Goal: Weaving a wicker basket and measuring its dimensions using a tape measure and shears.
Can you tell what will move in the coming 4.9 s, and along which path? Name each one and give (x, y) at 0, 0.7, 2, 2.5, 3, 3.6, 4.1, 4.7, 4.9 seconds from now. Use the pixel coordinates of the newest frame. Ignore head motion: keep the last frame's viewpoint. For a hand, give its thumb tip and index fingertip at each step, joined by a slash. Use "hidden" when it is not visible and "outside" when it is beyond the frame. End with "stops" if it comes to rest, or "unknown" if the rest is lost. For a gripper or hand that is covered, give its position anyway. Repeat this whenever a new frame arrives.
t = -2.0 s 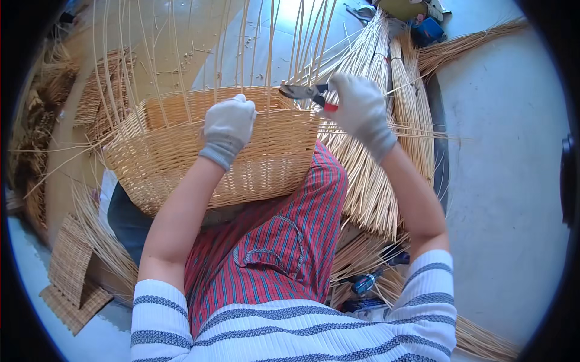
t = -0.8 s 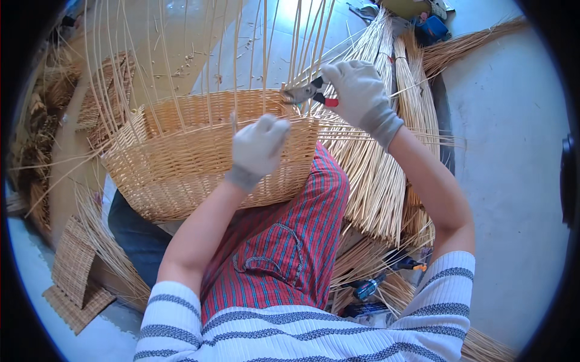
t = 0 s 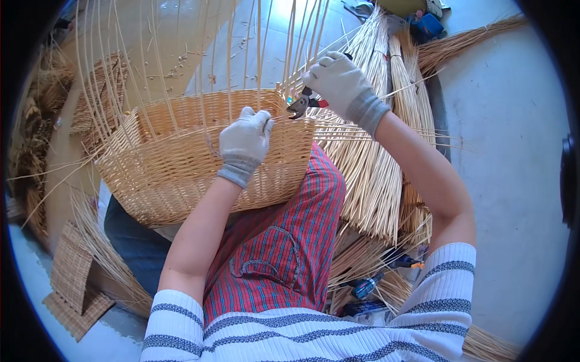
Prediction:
wicker basket: (203, 159) (177, 191) (147, 173) (133, 183) (133, 179) (153, 185) stops
red and black handled shears: (305, 103) (236, 267) (165, 200) (129, 148) (141, 135) (78, 137) (87, 116) (80, 125) (113, 162)
blue and white tape measure: hidden hidden (118, 192) (125, 190) (129, 186) (133, 183) (130, 183) (127, 186) (124, 189)
left hand: (270, 123)/(267, 116) (257, 240)/(256, 229) (120, 161)/(106, 142) (123, 158)/(115, 142) (127, 157)/(117, 142) (129, 153)/(127, 139) (129, 152)/(121, 132) (126, 157)/(120, 142) (124, 157)/(115, 142)
right hand: (325, 86)/(314, 81) (276, 234)/(272, 222) (177, 221)/(173, 180) (139, 172)/(143, 130) (133, 155)/(132, 134) (80, 160)/(82, 145) (90, 145)/(87, 127) (83, 148)/(80, 134) (111, 174)/(100, 163)

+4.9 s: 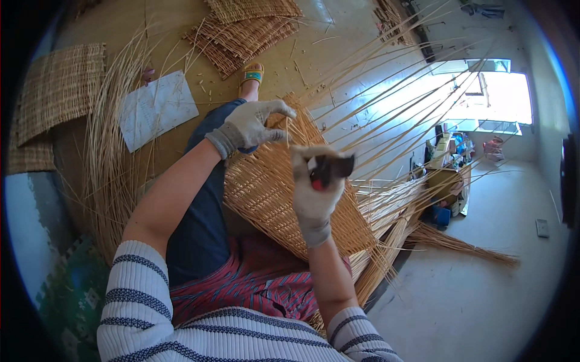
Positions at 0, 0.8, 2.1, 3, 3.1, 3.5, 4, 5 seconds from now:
wicker basket: (285, 188) (305, 191) (302, 191) (313, 200) (313, 200) (306, 191) (313, 176) (310, 170)
red and black handled shears: (327, 169) (259, 224) (332, 107) (257, 235) (254, 252) (332, 235) (345, 212) (359, 262)
blue and white tape measure: (247, 149) (247, 134) (256, 140) (238, 272) (238, 282) (253, 243) (241, 210) (231, 209)
left hand: (288, 140)/(292, 116) (283, 119)/(283, 113) (289, 117)/(283, 113) (274, 260)/(273, 230) (269, 271)/(270, 243) (276, 226)/(271, 229) (248, 183)/(251, 192) (239, 187)/(243, 190)
right hand: (297, 157)/(312, 146) (260, 224)/(262, 216) (326, 122)/(337, 119) (246, 262)/(244, 257) (244, 273)/(242, 266) (316, 233)/(316, 233) (333, 205)/(334, 206) (350, 259)/(359, 262)

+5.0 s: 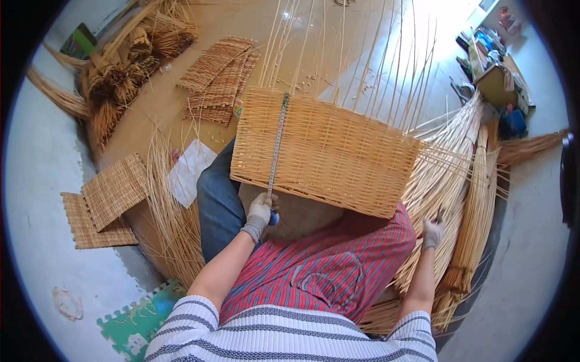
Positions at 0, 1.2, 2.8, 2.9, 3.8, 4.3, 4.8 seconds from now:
wicker basket: (324, 150) (307, 144) (303, 149) (303, 148) (302, 149) (305, 151) (305, 153)
blue and white tape measure: (273, 217) (280, 192) (283, 191) (283, 191) (285, 192) (304, 195) (304, 197)
left hand: (271, 196)/(276, 197) (282, 192)/(288, 199) (284, 190)/(290, 196) (284, 190)/(290, 196) (288, 193)/(293, 197) (304, 196)/(310, 200) (305, 196)/(310, 202)
right hand: (427, 219)/(440, 218) (300, 81)/(296, 82) (304, 82)/(304, 76) (304, 82)/(304, 76) (302, 84)/(302, 81) (319, 89)/(328, 86) (321, 86)/(328, 86)

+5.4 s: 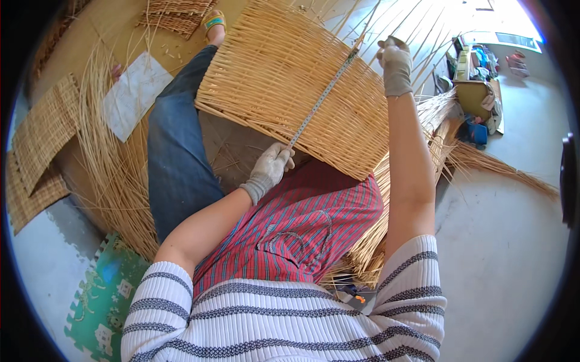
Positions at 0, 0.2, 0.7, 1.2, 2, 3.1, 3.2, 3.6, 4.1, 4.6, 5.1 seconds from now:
wicker basket: (295, 89) (296, 86) (292, 94) (295, 97) (295, 93) (291, 98) stops
blue and white tape measure: (289, 148) (289, 149) (291, 148) (293, 149) (293, 149) (291, 148) (296, 148) (293, 149) (311, 156) (311, 155) (302, 164)
left hand: (286, 149)/(290, 155) (289, 150)/(293, 156) (292, 147)/(296, 154) (292, 149)/(297, 155) (293, 149)/(297, 154) (292, 148)/(295, 158) (296, 148)/(297, 159) (292, 149)/(297, 155) (309, 156)/(313, 164) (310, 155)/(314, 163) (304, 163)/(306, 171)
right hand: (382, 34)/(381, 33) (374, 39)/(368, 39) (352, 39)/(348, 38) (354, 40)/(349, 37) (400, 37)/(403, 34) (356, 39)/(350, 34) (362, 48)/(355, 36) (354, 42)/(353, 36) (365, 54)/(369, 56) (369, 53)/(371, 56) (364, 64)/(367, 64)

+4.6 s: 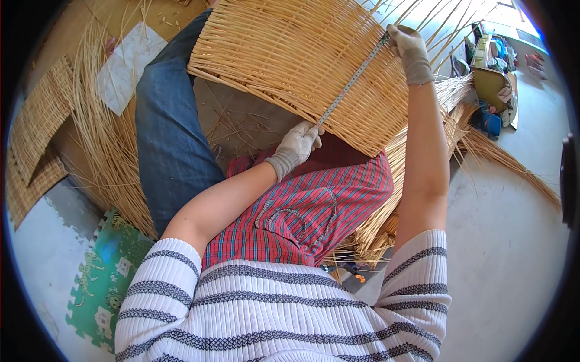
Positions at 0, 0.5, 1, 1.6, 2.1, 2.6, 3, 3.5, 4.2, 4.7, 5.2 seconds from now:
wicker basket: (302, 67) (300, 67) (305, 80) (293, 79) (303, 76) (286, 70) (287, 67) (322, 88) (421, 81) (347, 29) (338, 59)
blue and white tape measure: (318, 126) (308, 135) (316, 162) (351, 84) (368, 83) (428, 127) (423, 119) (265, 187) (278, 119) (294, 181) (309, 239)
left hand: (317, 126)/(321, 134) (310, 134)/(312, 142) (283, 129)/(287, 126) outside outside outside outside (403, 117)/(407, 95) (445, 47)/outside (288, 11)/outside (237, 31)/outside
right hand: (387, 22)/(389, 26) (382, 33)/(385, 33) (333, 129)/(321, 137) (317, 35)/(321, 51) (352, 50)/(353, 56) (422, 118)/(424, 119) (423, 122)/(421, 120) (265, 163)/(265, 152) (277, 89)/(297, 75) (282, 235)/(285, 220) (400, 104)/(447, 91)

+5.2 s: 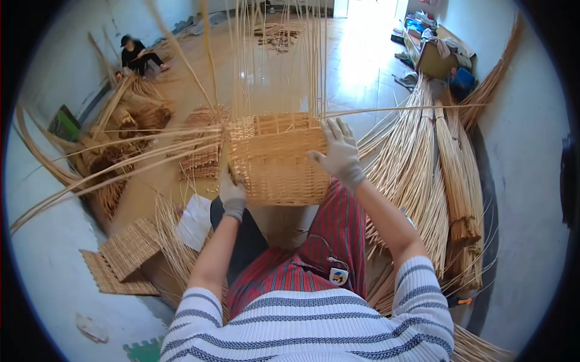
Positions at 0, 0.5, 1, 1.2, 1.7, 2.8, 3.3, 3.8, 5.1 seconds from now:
wicker basket: (278, 160) (280, 155) (279, 164) (279, 164) (279, 164) (268, 150) (280, 149) (272, 148) (274, 137)
left hand: (238, 176)/(227, 162) (294, 149)/(293, 124) (297, 190)/(299, 170) (284, 237)/(284, 229) (278, 230)/(278, 221) (238, 158)/(242, 133) (257, 155)/(243, 136) (256, 153)/(239, 132) (241, 161)/(244, 141)
right hand: (310, 152)/(323, 122) (298, 143)/(312, 130) (296, 230)/(295, 227) (291, 319)/(298, 325) (323, 331)/(339, 318) (256, 185)/(255, 183) (311, 140)/(309, 142) (263, 120)/(261, 112) (279, 149)/(274, 144)

